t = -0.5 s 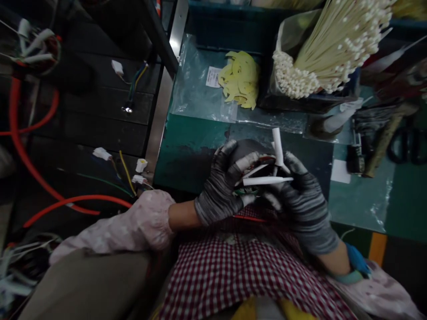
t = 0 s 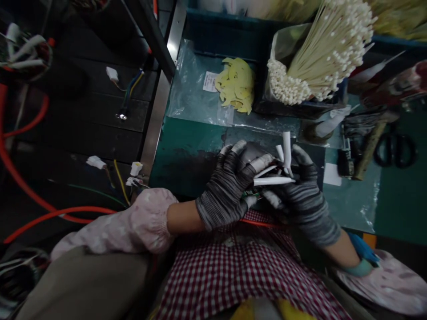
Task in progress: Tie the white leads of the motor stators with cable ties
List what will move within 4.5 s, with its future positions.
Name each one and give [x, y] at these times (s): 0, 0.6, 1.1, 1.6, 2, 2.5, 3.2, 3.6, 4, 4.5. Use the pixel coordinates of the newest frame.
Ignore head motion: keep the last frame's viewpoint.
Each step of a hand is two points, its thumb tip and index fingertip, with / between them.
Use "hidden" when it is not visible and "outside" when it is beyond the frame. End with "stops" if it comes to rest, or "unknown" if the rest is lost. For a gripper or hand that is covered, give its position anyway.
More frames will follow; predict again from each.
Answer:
motor stator with white leads and orange cable: [262, 172] [230, 152] [228, 150] [230, 150] [230, 150] [228, 151] [229, 152] [229, 152] [231, 149] [226, 150]
white cable tie: hidden hidden hidden [258, 172] [243, 183] [227, 149] [234, 161] [249, 161] [253, 153] [257, 150]
left hand: [256, 190]/[270, 159] [219, 157]/[229, 138] [215, 176]/[231, 167] [234, 174]/[232, 167] [236, 174]/[234, 166] [240, 174]/[240, 165] [240, 176]/[238, 165] [239, 176]/[242, 161] [228, 172]/[235, 167] [209, 162]/[218, 161]
right hand: [262, 187]/[275, 156] [244, 147]/[236, 138] [306, 100]/[315, 96] [321, 158]/[322, 159] [261, 204]/[243, 199] [231, 157]/[227, 157] [239, 174]/[233, 171] [225, 178]/[225, 183] [251, 132]/[247, 115] [236, 128]/[233, 107]

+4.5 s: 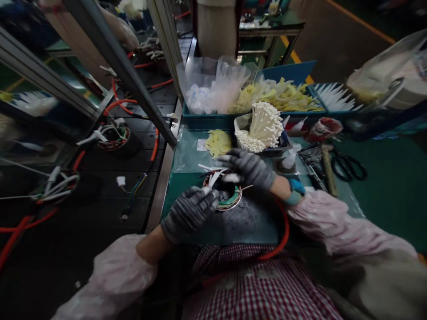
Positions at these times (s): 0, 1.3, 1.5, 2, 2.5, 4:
white cable tie: [246, 188] [245, 176] [245, 175] [247, 175] [245, 175] [242, 176]
white cable tie: hidden [244, 210] [227, 207] [231, 201] [230, 209] [231, 216]
left hand: [211, 204]/[218, 202] [231, 212]/[224, 203] [227, 213]/[225, 204] [229, 214]/[227, 203] [228, 211]/[226, 202] [217, 181]/[215, 172]
right hand: [226, 173]/[221, 160] [272, 217]/[245, 211] [242, 227]/[234, 224] [226, 193]/[221, 194] [229, 200]/[225, 199] [293, 159]/[295, 157]

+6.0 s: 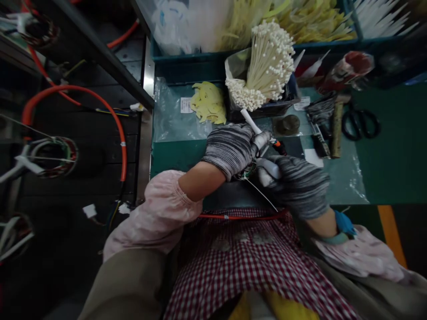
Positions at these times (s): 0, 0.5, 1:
motor stator with white leads and orange cable: [246, 158] [237, 155] [228, 152]
white cable tie: [262, 194] [237, 191] [215, 188]
small white glue bottle: [268, 166] [312, 135] [296, 119]
right hand: [259, 168]/[263, 161] [305, 139]/[304, 129] [301, 140]/[314, 121]

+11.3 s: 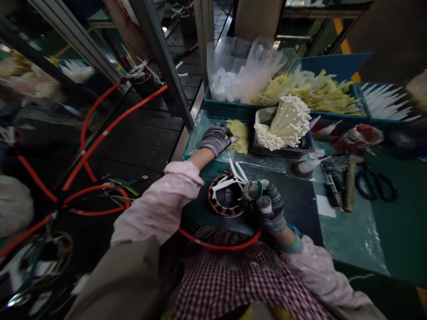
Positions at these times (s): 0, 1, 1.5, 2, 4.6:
motor stator with white leads and orange cable: [228, 196] [229, 197] [228, 197] [233, 201] [256, 209]
small green insulating piece: [260, 188] [274, 182] [234, 197] hidden hidden
left hand: [236, 138]/[229, 137] [236, 225]/[240, 205] [225, 222]/[232, 220] [227, 218]/[234, 177] [251, 223]/[263, 200]
right hand: [258, 195]/[249, 187] [274, 186]/[266, 191] [235, 206]/[227, 193] [225, 216]/[221, 207] [263, 219]/[266, 197]

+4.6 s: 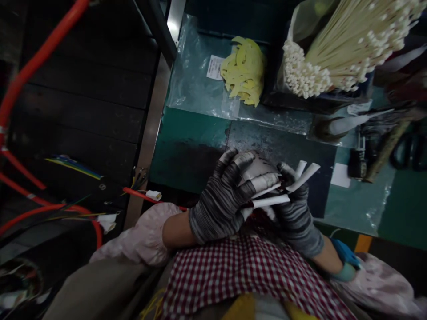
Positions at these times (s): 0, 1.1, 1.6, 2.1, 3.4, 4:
motor stator with white leads and orange cable: [262, 185] [235, 160] stops
white cable tie: hidden hidden hidden [257, 196] [249, 177] [260, 166]
left hand: [254, 200]/[276, 178] [225, 192]/[240, 178] [230, 188]/[238, 178] [242, 182]/[239, 178] [246, 186]/[250, 176] [232, 182]/[241, 179]
right hand: [267, 192]/[274, 166] [332, 96]/[358, 88] unknown

